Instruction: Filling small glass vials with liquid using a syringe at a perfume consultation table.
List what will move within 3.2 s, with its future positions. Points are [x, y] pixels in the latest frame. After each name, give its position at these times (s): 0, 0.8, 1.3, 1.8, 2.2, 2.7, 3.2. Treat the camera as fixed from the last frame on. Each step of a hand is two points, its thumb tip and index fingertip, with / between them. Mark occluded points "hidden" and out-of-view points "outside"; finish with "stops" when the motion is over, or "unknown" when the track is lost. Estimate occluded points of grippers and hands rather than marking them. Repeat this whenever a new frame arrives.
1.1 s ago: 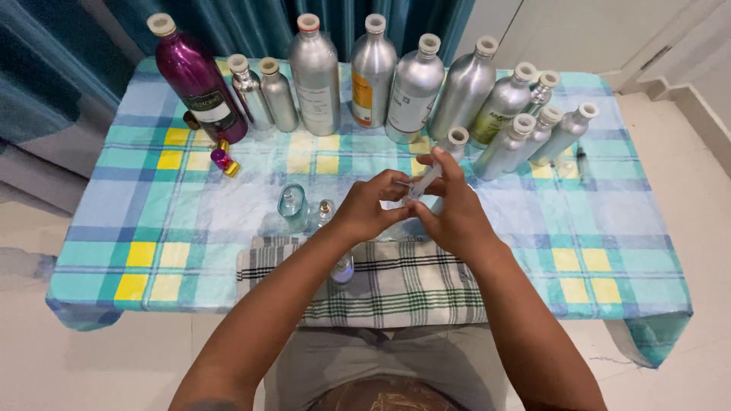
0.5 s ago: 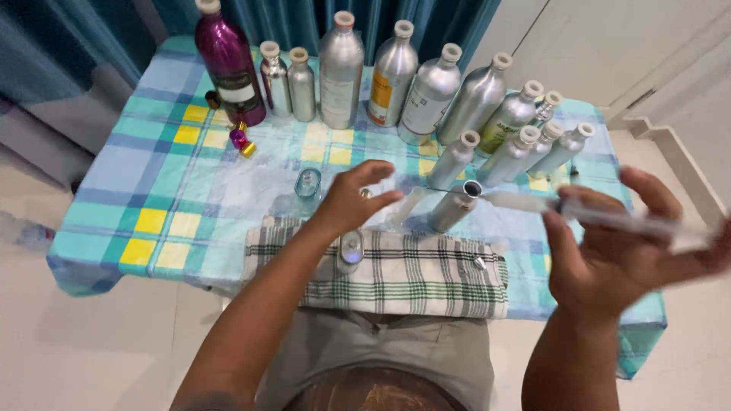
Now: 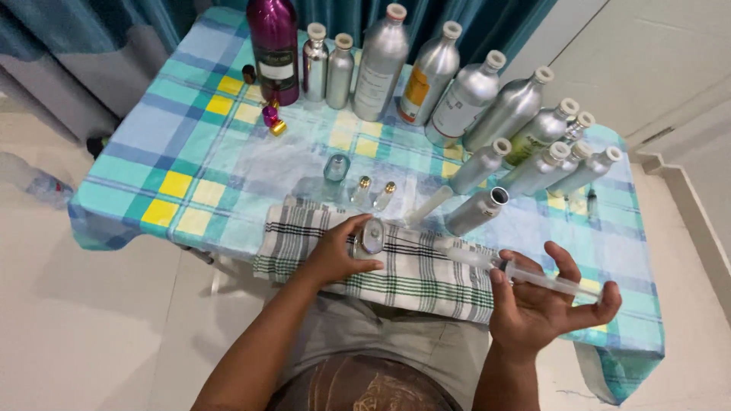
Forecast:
clear plastic syringe: [508, 271] [461, 270] [462, 270] [457, 269] [488, 267] [495, 286] [481, 284]
right hand: [498, 269]/[596, 286] [453, 278]/[520, 289] [459, 277]/[509, 281] [464, 277]/[492, 273] [500, 279]/[522, 278] [508, 291]/[520, 293] [494, 288]/[499, 286]

